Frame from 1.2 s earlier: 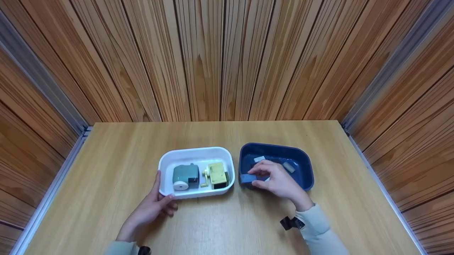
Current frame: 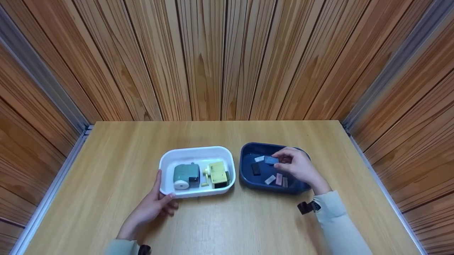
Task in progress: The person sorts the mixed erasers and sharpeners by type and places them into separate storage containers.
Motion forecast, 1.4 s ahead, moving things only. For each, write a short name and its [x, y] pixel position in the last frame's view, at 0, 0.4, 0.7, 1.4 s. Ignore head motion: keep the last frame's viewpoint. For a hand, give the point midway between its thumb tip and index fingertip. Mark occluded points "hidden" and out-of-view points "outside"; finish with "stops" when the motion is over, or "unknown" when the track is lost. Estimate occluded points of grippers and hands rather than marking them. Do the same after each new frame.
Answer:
blue rectangular eraser: [272, 160] [272, 158] [272, 157] [265, 172]

